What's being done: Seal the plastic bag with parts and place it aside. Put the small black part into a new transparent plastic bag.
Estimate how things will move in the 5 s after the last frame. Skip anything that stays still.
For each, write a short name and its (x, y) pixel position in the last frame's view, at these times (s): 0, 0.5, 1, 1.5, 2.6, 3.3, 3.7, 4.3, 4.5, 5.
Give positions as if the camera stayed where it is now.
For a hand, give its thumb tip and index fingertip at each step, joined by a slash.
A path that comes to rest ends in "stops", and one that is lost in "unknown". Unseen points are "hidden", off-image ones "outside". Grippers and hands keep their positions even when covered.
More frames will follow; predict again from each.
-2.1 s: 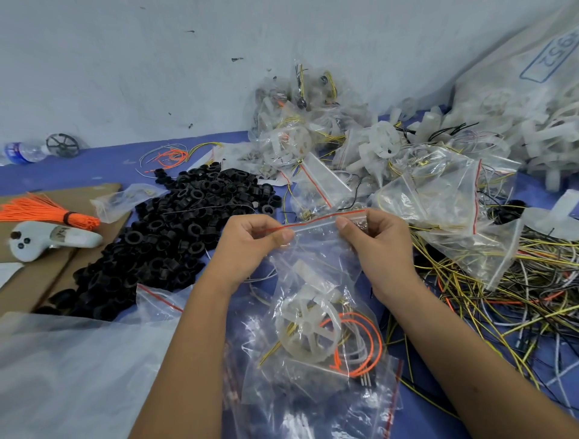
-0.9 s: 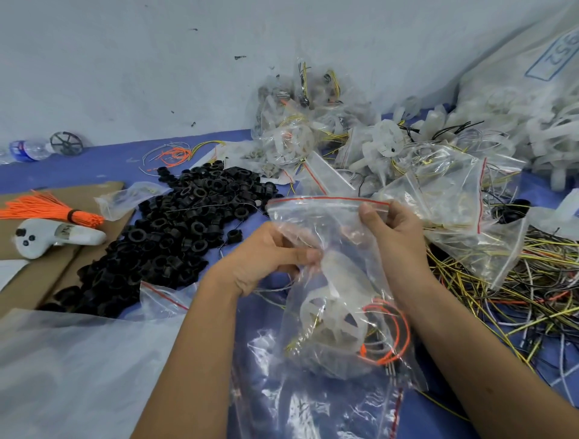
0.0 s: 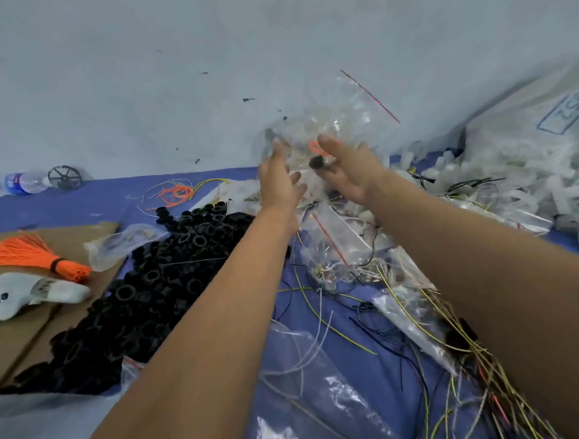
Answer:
filled zip bag with orange wire: (342, 131) (336, 165) stops
clear zip bag with red strip: (312, 394) (312, 394) outside (279, 369) (277, 344) (264, 361) (256, 354) (252, 355) (254, 350) (249, 346)
left hand: (278, 145)/(283, 154) (268, 228)/(288, 242) (291, 292)/(299, 303) (232, 280)/(223, 263) (157, 271)/(149, 270) (355, 316)/(327, 326) (336, 330)/(322, 342) (331, 309)/(319, 331) (360, 338)/(326, 333) (324, 329)/(319, 341)
right hand: (315, 142)/(329, 137) (312, 301)/(328, 314) (310, 337)/(326, 341) (340, 331)/(344, 304) (357, 294)/(360, 319) (337, 307)/(368, 336) (336, 310)/(338, 328) (333, 315)/(330, 332) (334, 319)/(328, 331) (333, 323)/(331, 331)

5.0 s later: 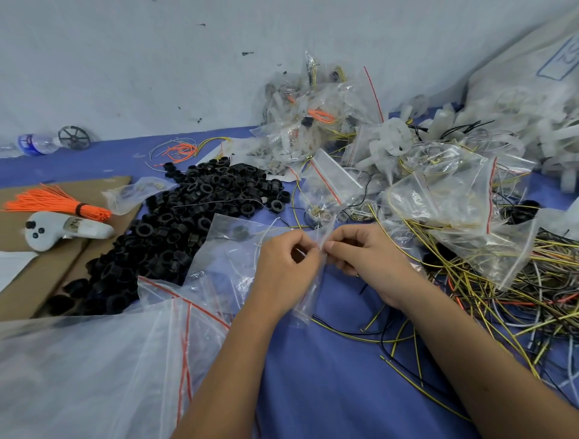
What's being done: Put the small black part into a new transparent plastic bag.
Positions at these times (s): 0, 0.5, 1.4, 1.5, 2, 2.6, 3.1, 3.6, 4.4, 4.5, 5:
clear zip bag with red strip: (253, 265) (251, 265) (263, 275) (266, 275) (248, 270) (250, 268) (253, 271) (251, 271) (264, 258) (263, 260) (259, 262)
small black plastic ring: hidden hidden hidden hidden (279, 192) (327, 198) (331, 228) (336, 260) (278, 270) (270, 271) (227, 279)
left hand: (318, 251)/(314, 260) (308, 246)/(298, 260) (267, 219)/(272, 251) (260, 228)/(263, 253) (291, 226)/(286, 235) (300, 250)/(328, 233) (299, 240)/(310, 242) (313, 244)/(308, 252) (332, 233)/(325, 249) (331, 233)/(324, 250) (320, 228)/(316, 245)
right hand: (326, 247)/(324, 253) (328, 232)/(324, 230) (308, 313)/(296, 242) (310, 313)/(298, 241) (292, 205)/(277, 194) (328, 198)/(327, 189) (321, 263)/(321, 254) (325, 270)/(317, 256) (323, 258)/(312, 270) (313, 263)/(303, 274) (315, 237)/(298, 244)

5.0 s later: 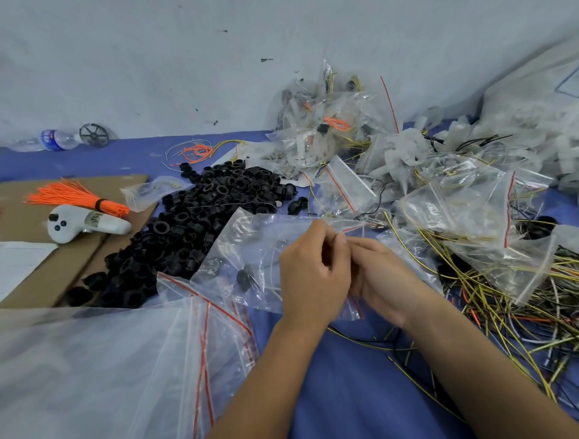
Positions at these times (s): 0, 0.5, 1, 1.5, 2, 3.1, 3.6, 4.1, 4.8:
clear zip bag with red strip: (276, 264) (267, 261) (263, 259) (264, 260) (259, 260) (262, 255) (277, 228) (285, 248) (302, 251)
small black plastic ring: (244, 279) (237, 279) (233, 280) (234, 281) (234, 281) (232, 274) (258, 237) (261, 272) (262, 266)
small zip bag of metal parts: (343, 192) (343, 192) (336, 192) (348, 232) (381, 220) (343, 269) (351, 225) (303, 242) (296, 250)
left hand: (338, 233)/(332, 250) (309, 240)/(313, 253) (312, 242)/(313, 249) (309, 244)/(311, 251) (302, 240)/(306, 249) (310, 217)/(313, 229) (330, 232)/(328, 235) (366, 242)/(369, 244) (366, 238)/(368, 244)
right hand: (331, 242)/(315, 248) (355, 212)/(351, 197) (351, 211)/(348, 201) (350, 259)/(352, 238) (380, 230)/(384, 234) (346, 271)/(333, 280) (347, 233)/(330, 235) (336, 252)/(325, 250) (348, 229)/(327, 239)

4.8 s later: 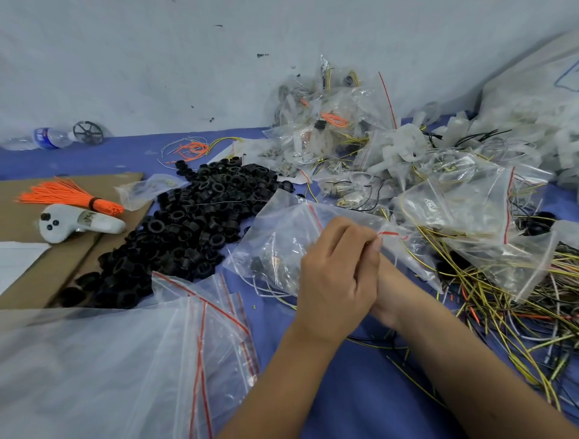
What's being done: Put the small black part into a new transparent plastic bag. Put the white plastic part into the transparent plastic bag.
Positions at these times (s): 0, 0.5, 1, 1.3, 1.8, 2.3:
clear zip bag with red strip: (299, 249) (285, 264) (289, 268) (300, 269) (332, 277) (312, 278)
small black plastic ring: (258, 265) (231, 288) (236, 290) (243, 288) (277, 302) (262, 302)
small zip bag of metal parts: (289, 249) (271, 272) (272, 275) (288, 274) (319, 281) (303, 284)
white plastic spoked wheel: (566, 233) (566, 233) (566, 233) (566, 233) (549, 194) (527, 143)
left hand: (364, 236)/(365, 242) (345, 231)/(349, 235) (353, 227)/(350, 236) (393, 240)/(389, 242) (474, 239)/(477, 237) (388, 253)/(386, 244)
right hand: (345, 226)/(324, 237) (337, 229)/(305, 235) (373, 216)/(366, 235) (511, 177)/(496, 199) (560, 231)/(558, 212) (570, 127)/outside

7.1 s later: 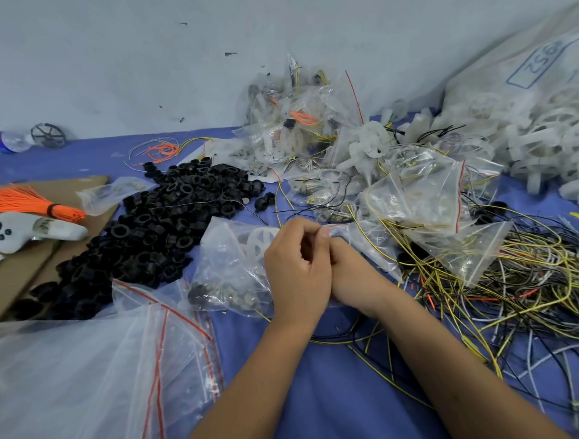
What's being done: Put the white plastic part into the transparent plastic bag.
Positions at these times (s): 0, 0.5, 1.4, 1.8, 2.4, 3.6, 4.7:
clear zip bag with red strip: (253, 269) (264, 264) (261, 261) (252, 260) (246, 262) (254, 256) (264, 256)
white plastic spoked wheel: (261, 246) (256, 243) (251, 243) (234, 244) (232, 243) (228, 239) (235, 240)
white plastic wheel with shaft: (368, 145) (368, 145) (359, 155) (330, 221) (320, 218) (247, 247) (253, 248)
left hand: (321, 230)/(322, 237) (323, 235)/(323, 243) (309, 224)/(314, 232) (294, 214)/(299, 226) (287, 215)/(293, 226) (327, 218)/(328, 220) (318, 223)/(319, 236)
right hand: (309, 262)/(303, 263) (371, 184)/(363, 181) (383, 152)/(370, 134) (337, 218)/(333, 200) (321, 222)/(323, 214) (304, 261)/(299, 266) (401, 196)/(431, 178)

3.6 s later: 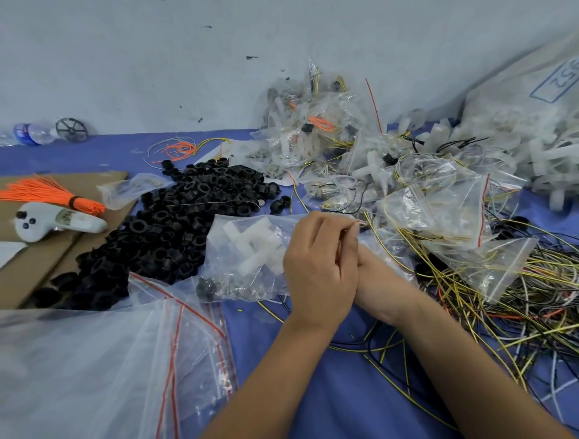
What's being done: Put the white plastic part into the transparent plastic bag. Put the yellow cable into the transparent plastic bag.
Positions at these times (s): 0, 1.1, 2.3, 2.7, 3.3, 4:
clear zip bag with red strip: (271, 258) (280, 258) (279, 260) (280, 260) (267, 258) (257, 255)
small black plastic ring: (207, 289) (216, 285) (218, 285) (217, 286) (207, 287) (200, 289)
white plastic spoked wheel: (246, 240) (252, 241) (252, 239) (252, 238) (240, 239) (224, 241)
white plastic wheel with shaft: (264, 249) (269, 250) (268, 248) (270, 246) (254, 246) (242, 248)
coiled yellow cable: hidden hidden (411, 213) (400, 207) (416, 188) (334, 217)
clear zip bag of pale parts: (436, 206) (436, 206) (378, 199) (372, 218) (388, 218) (385, 201)
left hand: (347, 224)/(348, 226) (336, 229)/(336, 242) (332, 226)/(335, 236) (336, 232)/(338, 242) (322, 237)/(319, 240) (295, 223)/(300, 226)
right hand: (320, 266)/(315, 271) (421, 206)/(453, 189) (341, 199)/(331, 201) (380, 226)/(402, 211) (427, 189)/(422, 193) (373, 205)/(364, 206)

